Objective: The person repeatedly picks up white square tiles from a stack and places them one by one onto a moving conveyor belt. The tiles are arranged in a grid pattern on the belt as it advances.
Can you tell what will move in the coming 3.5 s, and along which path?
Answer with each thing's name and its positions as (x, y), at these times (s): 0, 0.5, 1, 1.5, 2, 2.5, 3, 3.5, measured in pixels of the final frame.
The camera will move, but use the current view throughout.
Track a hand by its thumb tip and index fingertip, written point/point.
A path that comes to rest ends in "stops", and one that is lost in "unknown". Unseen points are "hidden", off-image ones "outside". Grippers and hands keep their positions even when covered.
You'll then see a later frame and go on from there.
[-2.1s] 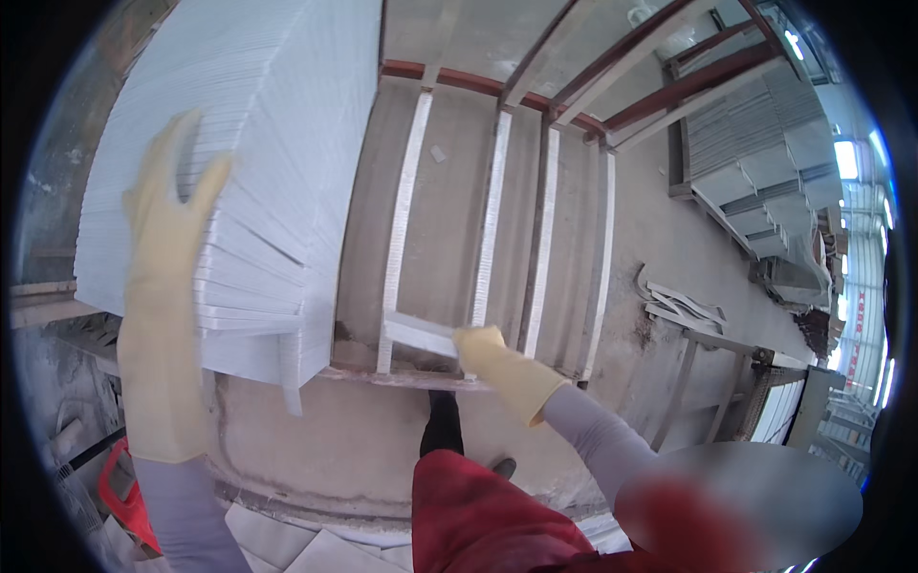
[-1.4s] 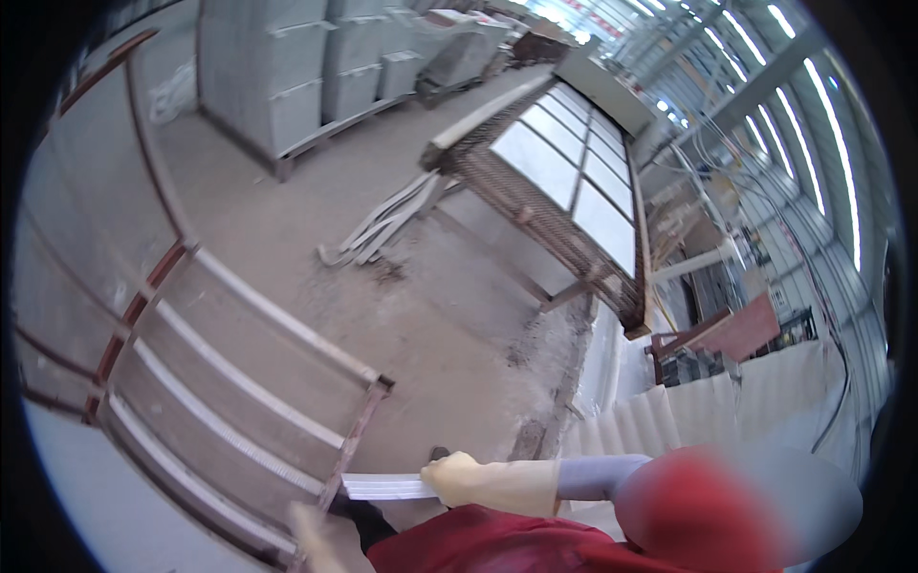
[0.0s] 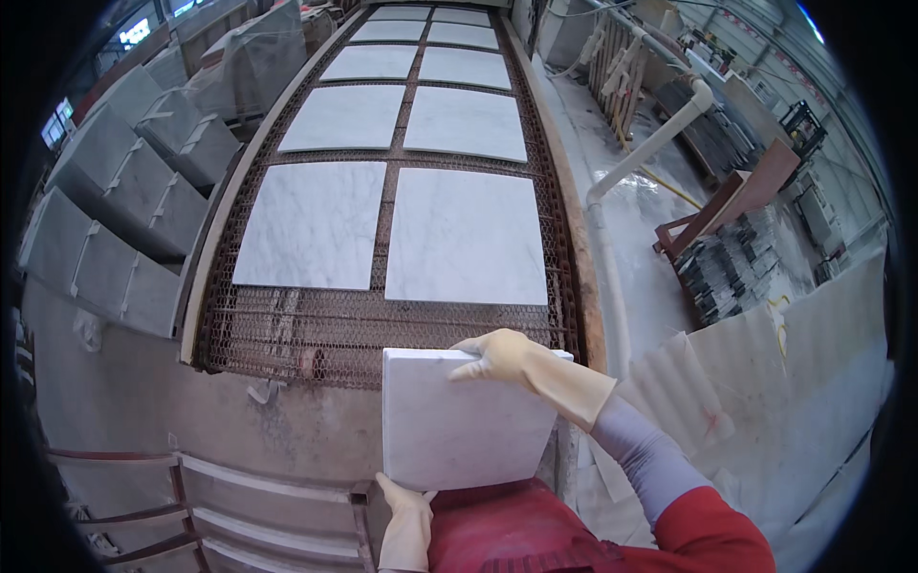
white square marble tile: (466, 421) (467, 413) (457, 414) (456, 402) (462, 405) (451, 399) (459, 394) (461, 395)
left hand: (378, 473)/(396, 465) (377, 472)/(395, 467) (369, 470)/(387, 460) (385, 473)/(400, 461) (366, 480)/(386, 466) (349, 464)/(370, 452) (382, 460)/(400, 450) (378, 459)/(399, 449)
right hand: (454, 381)/(457, 352) (458, 328)/(460, 313) (570, 410)/(567, 422) (534, 434)/(516, 438) (537, 429)/(520, 442) (524, 430)/(506, 443) (529, 419)/(517, 429) (535, 415)/(524, 426)

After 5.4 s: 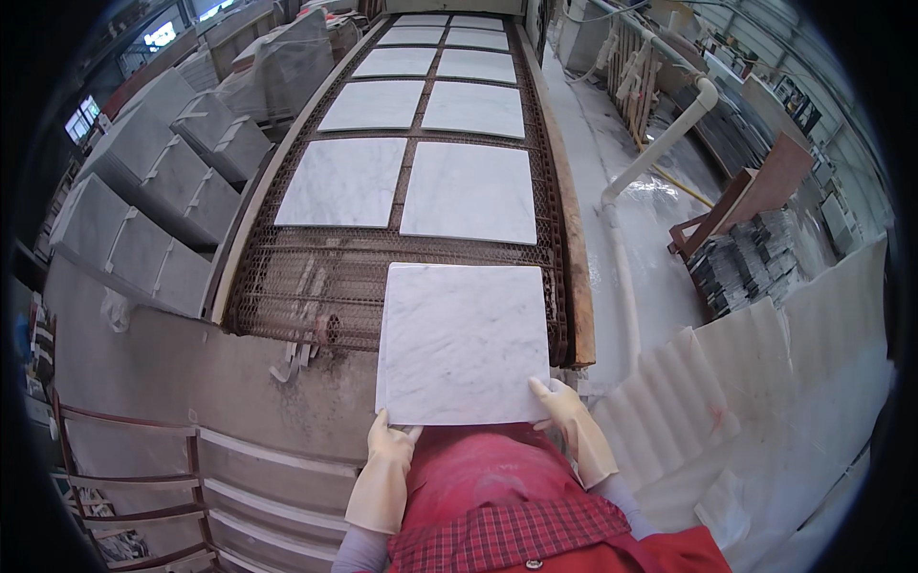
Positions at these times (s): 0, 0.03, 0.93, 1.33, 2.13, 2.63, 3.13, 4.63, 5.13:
white square marble tile: (463, 342) (464, 342) (459, 333) (451, 334) (295, 297) (298, 299) (313, 306) (321, 298) (320, 282)
white square marble tile: hidden hidden hidden hidden (469, 326) (470, 324) (472, 317) (475, 306) (470, 300)
left hand: (382, 408)/(394, 400) (382, 408)/(395, 401) (465, 401)/(470, 387) (456, 404)/(448, 384) (283, 343)/(294, 331) (285, 351)/(295, 342) (305, 358)/(315, 357) (312, 349)/(326, 354) (390, 360)/(420, 376)
right hand: (533, 381)/(533, 387) (533, 381)/(533, 386) (541, 375)/(536, 381) (552, 367)/(550, 366) (535, 369)/(527, 371) (537, 365)/(532, 369) (541, 360)/(536, 363) (540, 361)/(540, 383) (539, 356)/(539, 380)

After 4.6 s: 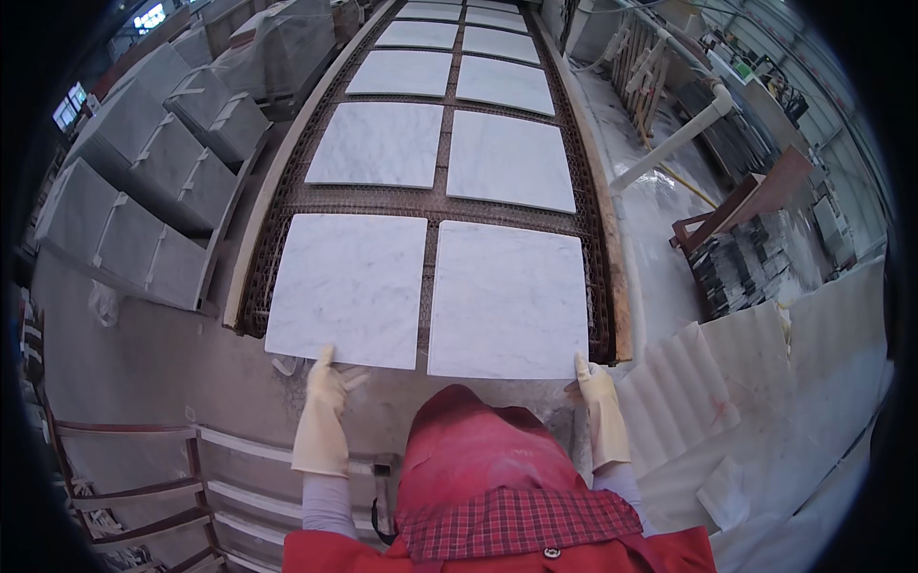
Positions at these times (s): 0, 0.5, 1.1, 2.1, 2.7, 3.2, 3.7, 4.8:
white square marble tile: (351, 288) (356, 264) stops
white square marble tile: (509, 297) (509, 291) (508, 291) (491, 297) (490, 292) (496, 343) (494, 348) (498, 333)
left hand: (333, 345)/(345, 349) (425, 356)/(454, 371) (421, 348)/(447, 368) (417, 350)/(446, 344) (425, 325)/(447, 326) (459, 413)/(469, 395) (452, 413)/(464, 401) (420, 355)/(428, 368)
right hand: (577, 354)/(574, 376) (577, 349)/(573, 373) (572, 346)/(571, 373) (554, 368)/(550, 398) (543, 352)/(527, 350) (561, 395)/(546, 385) (553, 385)/(534, 392) (562, 365)/(547, 370)

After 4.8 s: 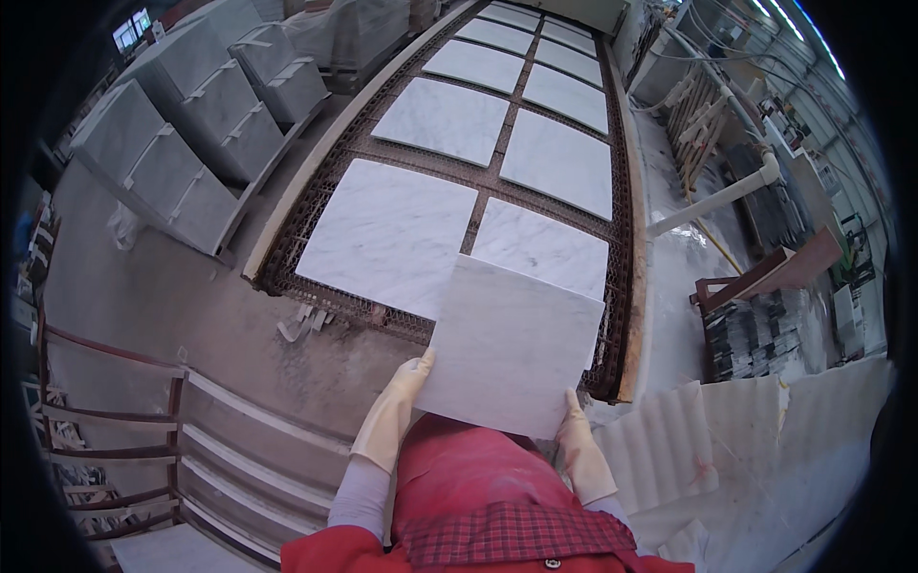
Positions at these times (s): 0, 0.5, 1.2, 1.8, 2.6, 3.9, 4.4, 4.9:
white square marble tile: (512, 345) (512, 346) (493, 420) (485, 407) (484, 392) (487, 387) (491, 375) (496, 370)
left hand: (431, 349)/(434, 365) (435, 347)/(446, 365) (415, 424)/(422, 440) (414, 403)/(416, 415) (415, 396)/(408, 406) (417, 396)/(412, 401) (458, 364)/(463, 370) (465, 359)/(470, 364)
right hand: (567, 391)/(550, 393) (578, 384)/(563, 391) (560, 453)/(543, 458) (545, 438)/(528, 446) (536, 428)/(522, 431) (541, 422)/(528, 431) (539, 412)/(521, 422) (537, 406)/(519, 416)

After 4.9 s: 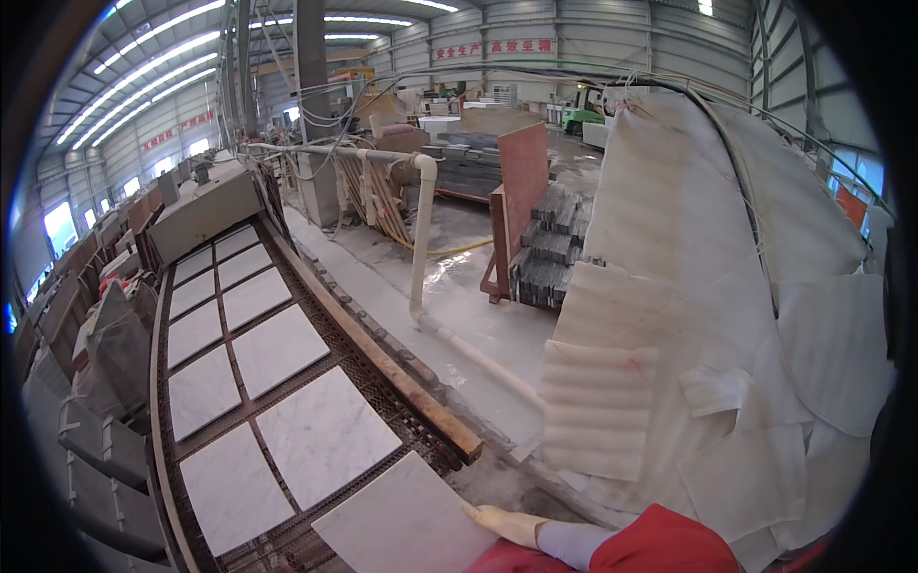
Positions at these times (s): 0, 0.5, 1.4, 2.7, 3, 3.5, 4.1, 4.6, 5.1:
left hand: (366, 541)/(381, 538) (370, 545)/(384, 540) outside outside outside outside outside outside outside

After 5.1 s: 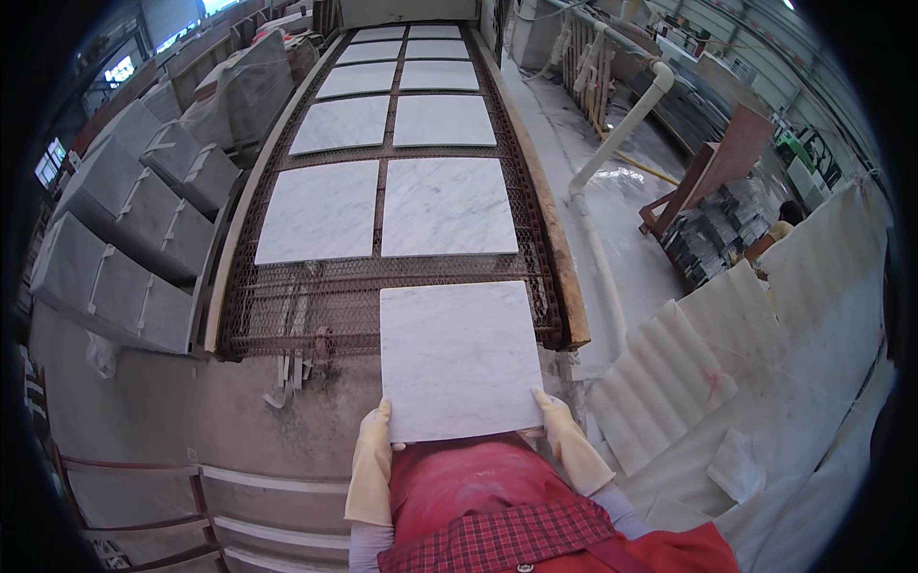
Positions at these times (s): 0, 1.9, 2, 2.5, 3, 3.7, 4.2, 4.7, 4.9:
white square marble tile: (459, 360) (458, 341) (459, 341) (458, 339) (457, 335) (458, 330) (456, 326) stops
left hand: (387, 398)/(399, 406) (379, 401)/(401, 393) (380, 401)/(401, 393) (376, 398)/(398, 390) (375, 395)/(393, 387) (372, 388)/(394, 381) (368, 382)/(389, 375) stops
right hand: (535, 388)/(525, 399) (553, 379)/(535, 384) (555, 380)/(536, 384) (543, 380)/(525, 385) (541, 378)/(521, 384) (540, 372)/(521, 379) (537, 369)/(520, 376) (538, 372)/(520, 377) (541, 379)/(524, 385)

